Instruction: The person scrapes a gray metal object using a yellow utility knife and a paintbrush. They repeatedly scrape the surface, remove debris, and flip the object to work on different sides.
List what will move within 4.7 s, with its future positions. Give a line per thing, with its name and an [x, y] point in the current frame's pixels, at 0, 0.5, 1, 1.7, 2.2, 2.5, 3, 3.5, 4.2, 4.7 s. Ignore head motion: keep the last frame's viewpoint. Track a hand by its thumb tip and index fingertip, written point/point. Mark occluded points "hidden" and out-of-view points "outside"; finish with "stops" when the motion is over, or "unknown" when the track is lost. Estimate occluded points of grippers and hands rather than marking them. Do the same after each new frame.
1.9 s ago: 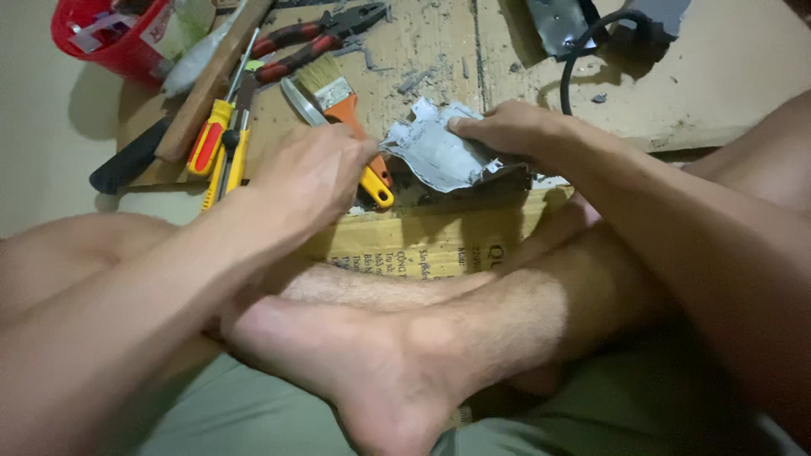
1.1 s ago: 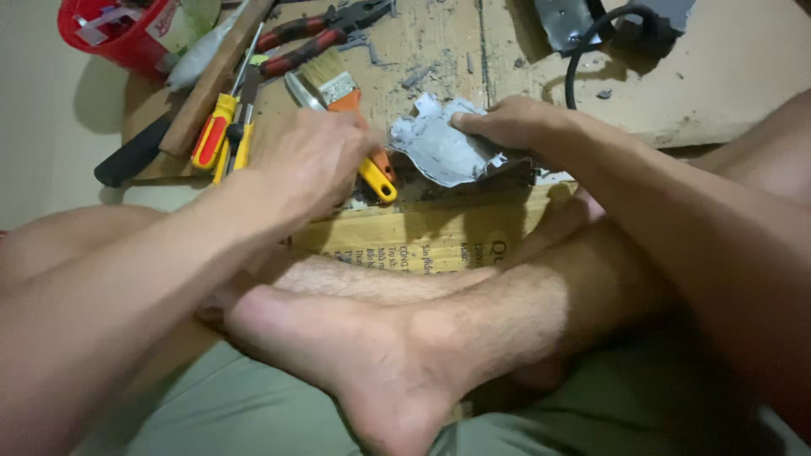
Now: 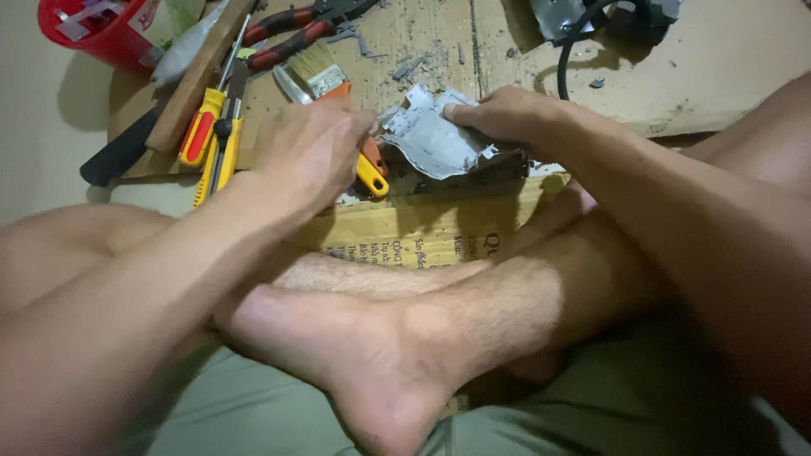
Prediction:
small screwdriver with clear amber handle: hidden [374, 119] [371, 134] [372, 134] [371, 125] [378, 136] [382, 133] [382, 119] [391, 135] [396, 131]
left hand: [353, 129]/[355, 154] [339, 150]/[347, 154] [331, 161]/[369, 148] [330, 156]/[365, 136] [337, 153]/[353, 131] [332, 157]/[359, 147] [354, 143]/[343, 168] [353, 130]/[349, 133] [360, 173]/[364, 163] [368, 164]/[380, 159]
right hand: [447, 115]/[471, 121] [444, 112]/[470, 121] [432, 109]/[489, 92] [412, 153]/[425, 110] [413, 154]/[427, 104] stops

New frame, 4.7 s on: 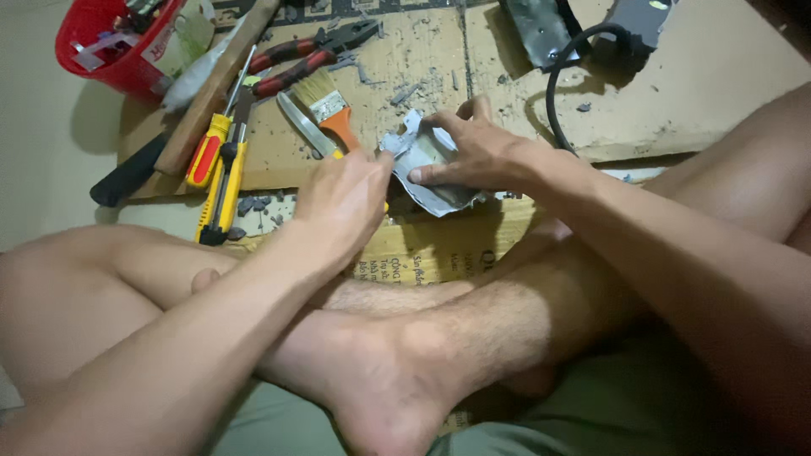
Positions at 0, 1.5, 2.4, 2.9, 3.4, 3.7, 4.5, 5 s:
gray metal casing: [427, 160] [423, 158] [426, 160] [431, 158] [425, 157] [425, 159] [422, 157] [439, 135]
small screwdriver with clear amber handle: [394, 155] hidden [391, 161] [388, 159] [385, 158] [370, 151] [366, 141] [304, 156]
left hand: [368, 186]/[380, 180] [360, 186]/[369, 185] [362, 183]/[371, 187] [383, 163]/[389, 174] [355, 187]/[366, 190] [353, 178]/[362, 186] [342, 175]/[363, 161] [317, 134]/[306, 134]
right hand: [406, 179]/[427, 127] [410, 177]/[428, 128] [412, 181]/[427, 129] [410, 183]/[425, 130] [408, 177]/[427, 124] [410, 179]/[426, 127] [405, 181]/[427, 131] [387, 159]/[399, 161]

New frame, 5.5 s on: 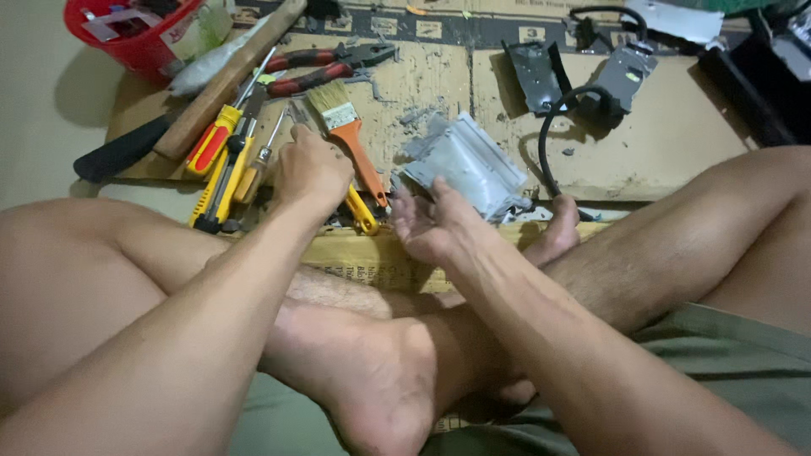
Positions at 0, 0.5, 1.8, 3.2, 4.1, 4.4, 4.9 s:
gray metal casing: [466, 165] [451, 141] [408, 61] [437, 146] [456, 106] [430, 117] [439, 122]
yellow-handled knife: [354, 203] [305, 234] [293, 352] [309, 392] [373, 223] [391, 190] [381, 198]
left hand: [333, 153]/[311, 144] [320, 167]/[326, 168] [317, 169]/[330, 189] [346, 182]/[361, 199] [381, 168]/[394, 162] [379, 166]/[380, 183] [353, 184]/[359, 189]
right hand: [444, 180]/[418, 198] [453, 163]/[450, 173] [431, 106]/[421, 114] [457, 183]/[447, 188] [470, 133]/[503, 122] [440, 147]/[469, 118] [443, 151]/[449, 146]

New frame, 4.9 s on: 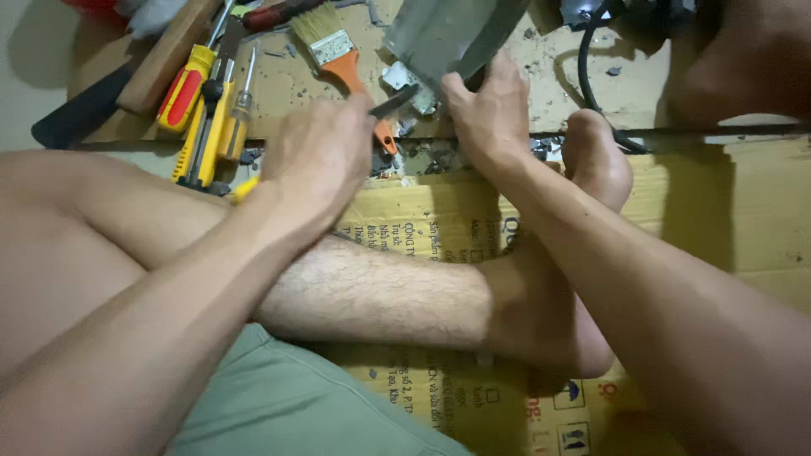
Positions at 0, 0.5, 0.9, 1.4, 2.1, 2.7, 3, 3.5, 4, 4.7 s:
gray metal casing: [450, 38] [454, 40] [455, 33] [455, 35] [461, 41] stops
yellow-handled knife: [383, 109] [392, 104] [265, 199] [263, 195] [245, 160] [239, 150] [237, 160] [242, 162] [247, 168] [259, 137]
left hand: [352, 127]/[359, 133] [372, 122]/[370, 138] [392, 127]/[384, 134] [389, 122]/[359, 142] [370, 124]/[364, 121] [368, 114]/[362, 136] [357, 118]/[347, 137] [375, 123]/[368, 143] [386, 134]/[372, 149] [378, 123]/[363, 141]
right hand: [457, 75]/[463, 70] [458, 74]/[457, 65] [462, 77]/[464, 62] [463, 77]/[461, 93] [453, 60]/[471, 91] [462, 67]/[494, 79] [469, 70]/[479, 90] [476, 67]/[492, 84] [471, 71]/[486, 87] [476, 67]/[483, 89]

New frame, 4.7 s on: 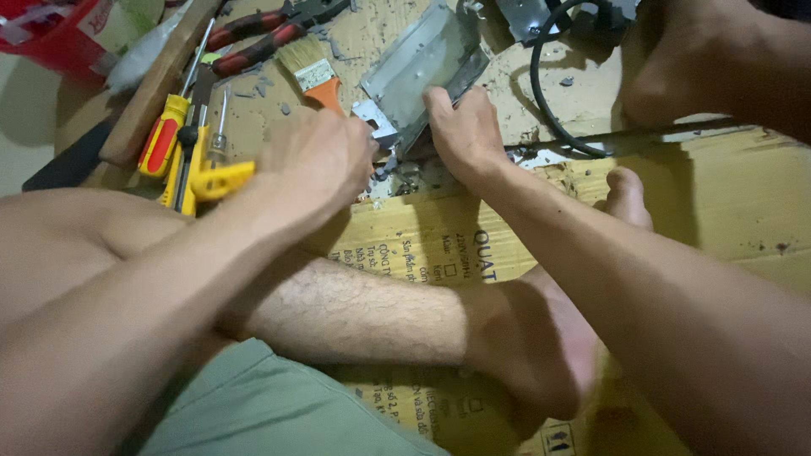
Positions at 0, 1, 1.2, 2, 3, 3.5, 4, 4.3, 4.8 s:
yellow-handled knife: [233, 177] [243, 161] [237, 147] [254, 120] [202, 152] [206, 174] [212, 175] [216, 181] [218, 174]
left hand: [347, 153]/[335, 169] [344, 133]/[333, 157] [324, 113]/[317, 147] [345, 132]/[352, 147] [334, 125]/[310, 145] [342, 139]/[320, 166] [327, 147]/[314, 163] [332, 140]/[320, 169] [335, 143]/[324, 166]
right hand: [435, 92]/[447, 109] [436, 94]/[444, 128] [433, 91]/[440, 122] [431, 90]/[446, 108] [434, 97]/[441, 117] [434, 96]/[443, 118] [432, 94]/[445, 120] [435, 98]/[436, 120] [432, 95]/[449, 110]

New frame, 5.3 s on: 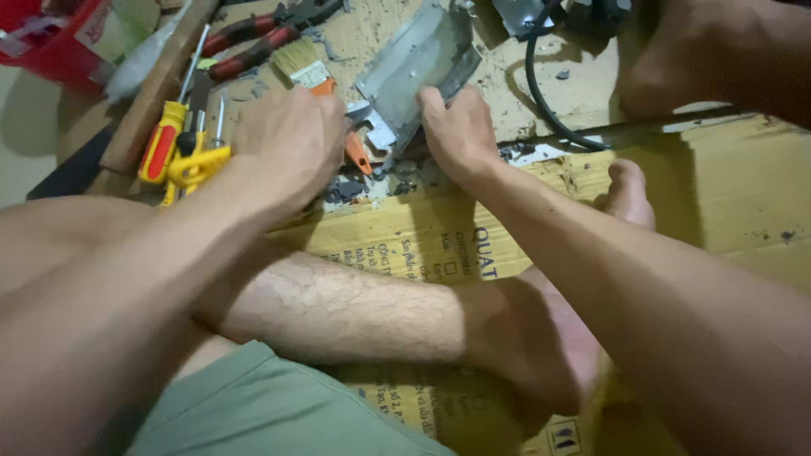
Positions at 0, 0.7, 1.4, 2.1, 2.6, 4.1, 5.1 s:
gray metal casing: [416, 71] [413, 71] [416, 67] [416, 69] [415, 73] [423, 60] outside
yellow-handled knife: [210, 163] [196, 93] [242, 140] [238, 133] [231, 160] [214, 148] hidden
orange-handled paintbrush: [318, 85] [318, 85] [318, 85] [318, 85] [318, 85] [305, 100] outside
left hand: [312, 119]/[311, 132] [316, 93]/[301, 109] [336, 135]/[337, 156] [332, 133]/[331, 155] [337, 126]/[322, 147] [352, 113]/[319, 115] [287, 84]/[304, 107]
right hand: [430, 92]/[438, 120] [430, 96]/[429, 124] [421, 91]/[436, 114] [425, 88]/[444, 103] [427, 89]/[440, 118] [433, 54]/[431, 80] outside/[504, 7]

